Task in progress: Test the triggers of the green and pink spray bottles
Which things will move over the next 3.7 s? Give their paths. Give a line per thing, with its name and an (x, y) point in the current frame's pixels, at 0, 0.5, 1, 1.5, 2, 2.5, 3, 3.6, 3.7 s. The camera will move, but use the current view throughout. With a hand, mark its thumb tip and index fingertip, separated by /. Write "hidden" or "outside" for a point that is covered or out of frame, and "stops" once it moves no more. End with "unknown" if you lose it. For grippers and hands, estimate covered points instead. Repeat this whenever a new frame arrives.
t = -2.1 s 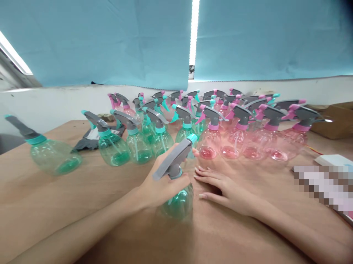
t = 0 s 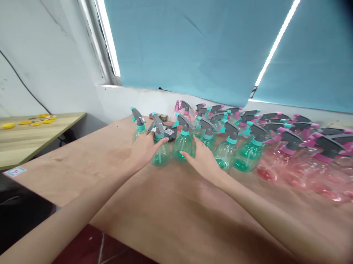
green spray bottle: (160, 147) (163, 142) (163, 141) (163, 136) stops
green spray bottle: (184, 143) (183, 143) (183, 143) (186, 161) (252, 191) (270, 187) (272, 184) (270, 185) (270, 185)
left hand: (167, 138)/(158, 141) (170, 132)/(160, 132) (168, 134)/(158, 127) (181, 167)/(170, 150) (283, 182)/(253, 148) (282, 169)/(288, 159) (280, 170)/(287, 162) (279, 170)/(282, 167) (278, 170)/(281, 168)
right hand: (183, 151)/(191, 135) (178, 146)/(189, 130) (177, 147)/(188, 133) (182, 171)/(191, 151) (234, 196)/(249, 177) (263, 214)/(268, 172) (267, 213)/(251, 181) stops

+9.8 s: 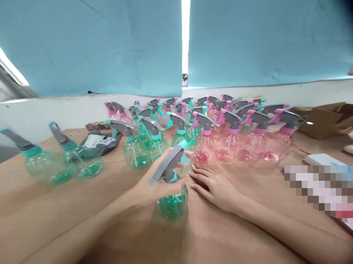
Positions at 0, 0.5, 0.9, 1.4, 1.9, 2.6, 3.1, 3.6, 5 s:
green spray bottle: (172, 190) (172, 191) (171, 193) (171, 192) (172, 193) (172, 192) (172, 193) (173, 193) (91, 185)
right hand: (193, 186)/(189, 174) (193, 186)/(189, 175) (193, 186)/(189, 175) (193, 186)/(189, 175) (193, 186)/(189, 175) (193, 186)/(188, 175) (194, 186)/(188, 175) (193, 186)/(189, 175) (90, 199)/(94, 173)

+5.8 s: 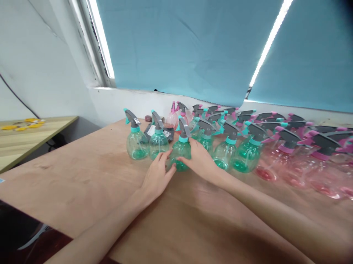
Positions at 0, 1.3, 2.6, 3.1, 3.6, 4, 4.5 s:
green spray bottle: (206, 144) (206, 144) (206, 144) (206, 144) (206, 144) (204, 147) (240, 189)
left hand: (173, 163)/(173, 151) (166, 135)/(157, 130) (147, 138)/(132, 132) (146, 133)/(138, 131) (142, 132)/(133, 125) (143, 158)/(134, 150) unknown
right hand: (179, 158)/(184, 135) (169, 150)/(184, 137) (179, 164)/(191, 139) (195, 163)/(200, 148) (212, 128)/(215, 119) (207, 128)/(210, 128) (261, 162)/(253, 148)

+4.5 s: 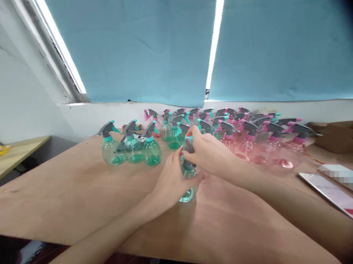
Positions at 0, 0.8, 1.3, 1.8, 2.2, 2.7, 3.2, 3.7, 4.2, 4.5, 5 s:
green spray bottle: (188, 175) (211, 175) (200, 166) (200, 167) (206, 167) (208, 166) stops
right hand: (190, 152)/(187, 143) (229, 163)/(226, 160) (216, 184)/(212, 169) (217, 187)/(212, 168) (218, 183)/(213, 168) stops

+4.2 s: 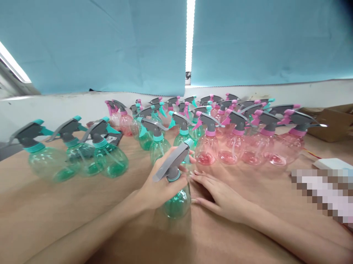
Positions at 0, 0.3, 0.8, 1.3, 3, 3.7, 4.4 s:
left hand: (189, 174)/(195, 159) (190, 173)/(190, 165) (189, 178)/(198, 151) (188, 178)/(198, 152) unknown

